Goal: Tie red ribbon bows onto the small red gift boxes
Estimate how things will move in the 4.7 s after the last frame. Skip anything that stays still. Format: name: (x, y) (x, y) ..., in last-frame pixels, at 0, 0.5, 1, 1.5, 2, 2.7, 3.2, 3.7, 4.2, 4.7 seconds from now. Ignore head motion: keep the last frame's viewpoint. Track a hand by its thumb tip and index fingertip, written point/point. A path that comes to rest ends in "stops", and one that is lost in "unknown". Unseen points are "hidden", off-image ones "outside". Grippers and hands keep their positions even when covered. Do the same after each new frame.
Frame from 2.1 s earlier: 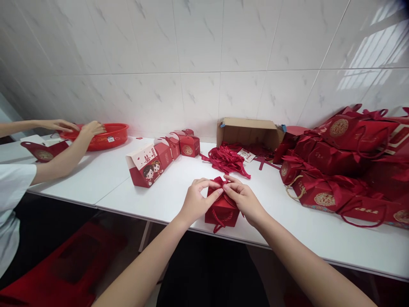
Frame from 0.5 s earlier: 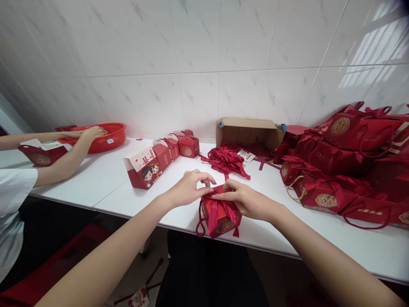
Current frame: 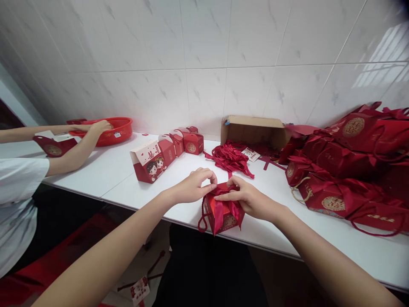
left hand: (216, 186)/(216, 190) (218, 197)/(216, 196) (222, 197)/(216, 195) (222, 199)/(220, 197) (222, 198)/(215, 193) (221, 194)/(222, 195) (219, 192)/(215, 192) (223, 193)/(214, 194) (226, 186)/(214, 190) (229, 189)/(216, 192)
right hand: (231, 199)/(214, 200) (229, 205)/(216, 206) (231, 202)/(217, 206) (230, 203)/(218, 207) (230, 203)/(218, 208) (233, 199)/(218, 207) (234, 199)/(219, 207) (234, 198)/(218, 207) (234, 196)/(219, 205) (235, 188)/(231, 187)

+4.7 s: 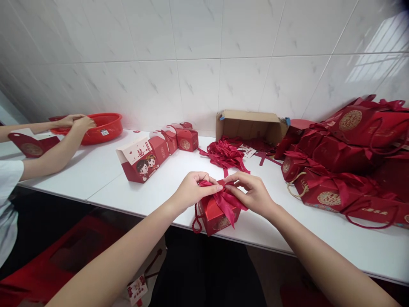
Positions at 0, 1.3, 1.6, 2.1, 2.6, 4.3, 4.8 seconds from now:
red gift box with ribbon bow: (219, 211) (222, 212) (222, 213) (223, 213) (224, 215) (402, 149) (354, 167)
left hand: (223, 188)/(209, 192) (226, 194)/(215, 199) (225, 195)/(219, 196) (227, 195)/(216, 198) (227, 197)/(210, 198) (197, 196)/(192, 183) unknown
right hand: (229, 187)/(225, 186) (234, 179)/(242, 177) (233, 177)/(235, 180) (233, 176)/(238, 189) (234, 175)/(239, 187) (402, 160)/outside (362, 170)/outside

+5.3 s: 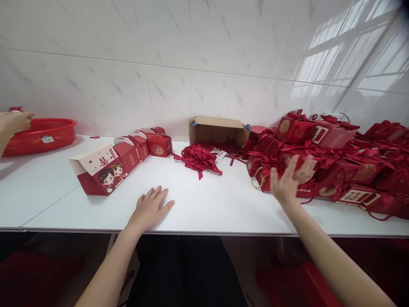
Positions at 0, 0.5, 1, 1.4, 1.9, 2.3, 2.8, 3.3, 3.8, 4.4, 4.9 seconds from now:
long red ribbon: hidden hidden (166, 205) (220, 149) (213, 173) (150, 186) stops
short dark red strap handle: hidden hidden hidden hidden hidden (237, 160) (224, 165) (222, 163) (178, 170) (151, 180) (151, 182)
left hand: (172, 201)/(167, 191) (172, 202)/(167, 191) (183, 197)/(182, 179) (183, 179)/(187, 190) (181, 195)/(184, 197) (191, 193)/(181, 181) (192, 196)/(183, 184) (179, 186)/(172, 183) (161, 181)/(170, 181) (150, 184)/(156, 180) (153, 186)/(158, 187)
right hand: (271, 169)/(294, 156) (214, 171)/(214, 172) (171, 195)/(167, 201) (212, 122)/(207, 122) (234, 123)/(231, 121) (229, 158)/(229, 155) (227, 161)/(228, 160) (222, 164)/(220, 164) (173, 160)/(165, 162) (157, 181)/(148, 181) (155, 184)/(151, 184)

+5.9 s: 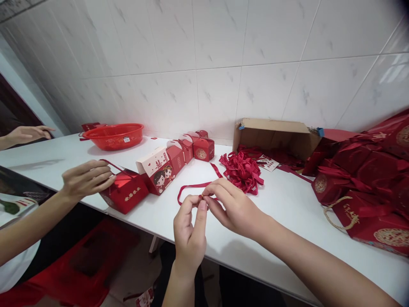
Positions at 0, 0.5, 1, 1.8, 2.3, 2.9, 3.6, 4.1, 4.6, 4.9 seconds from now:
short dark red strap handle: (204, 198) (204, 197) (209, 213) (212, 208) (216, 202) (209, 206) (212, 204) (214, 186) (176, 206) (196, 234)
red and cream cartoon couple gift box: (157, 172) (157, 172) (157, 172) (161, 170) (200, 191) (213, 205) (214, 204) (225, 190) (214, 210) (215, 209)
left hand: (205, 203)/(209, 203) (203, 203)/(208, 203) (203, 204)/(210, 205) (160, 164)/(135, 151) (187, 175)/(151, 151) (202, 188)/(200, 186) (207, 190)/(204, 190) (213, 195)/(199, 185) (165, 199)/(145, 195) (193, 214)/(199, 200)
right hand: (209, 199)/(204, 201) (208, 197)/(204, 199) (208, 204)/(205, 200) (212, 206)/(211, 207) (220, 196)/(221, 188) (212, 196)/(211, 190) (213, 191)/(215, 188) (223, 178)/(235, 172) (216, 218)/(222, 212) (217, 221)/(225, 218)

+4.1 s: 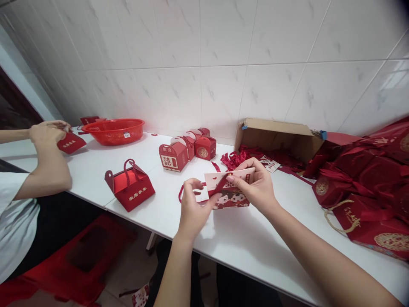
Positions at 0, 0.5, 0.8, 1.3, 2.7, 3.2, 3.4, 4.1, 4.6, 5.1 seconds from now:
long red ribbon: (181, 193) (181, 193) (181, 193) (181, 193) (181, 193) (181, 193) (181, 193) (181, 193) (207, 183) (225, 184)
short dark red strap handle: (219, 185) (183, 205) (204, 234) (213, 227) (211, 222) (207, 215) (209, 208) hidden hidden hidden
red and cream cartoon couple gift box: (229, 189) (220, 209) (223, 209) (230, 206) (229, 206) (229, 213) (236, 210) (304, 160) (321, 169) (321, 169)
left hand: (216, 194)/(203, 183) (170, 197)/(150, 192) (200, 213)/(206, 199) (213, 216)/(224, 204) (212, 211)/(201, 198) (213, 205)/(200, 195) (210, 201)/(195, 185) (210, 192)/(190, 169) (210, 202)/(210, 194) (216, 192)/(214, 193)
right hand: (229, 177)/(241, 172) (222, 217)/(229, 212) (225, 221)/(233, 218) (227, 220)/(233, 216) (222, 213)/(231, 211) (220, 206)/(228, 205) (218, 203)/(218, 187) (312, 144)/(313, 143) (226, 196)/(221, 187) (224, 180)/(223, 186)

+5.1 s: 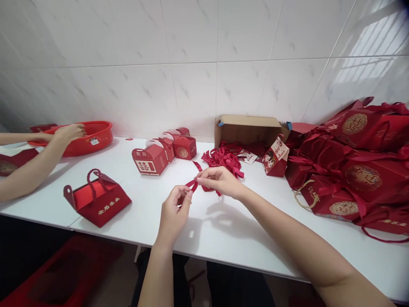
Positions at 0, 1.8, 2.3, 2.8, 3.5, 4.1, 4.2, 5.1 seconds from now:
long red ribbon: (194, 185) hidden (315, 217) (286, 229) (285, 227) (287, 227) (287, 227) (277, 225)
red gift box with cord handles and gold lettering: (99, 200) hidden (203, 210) (220, 206) (226, 209) (229, 211) stops

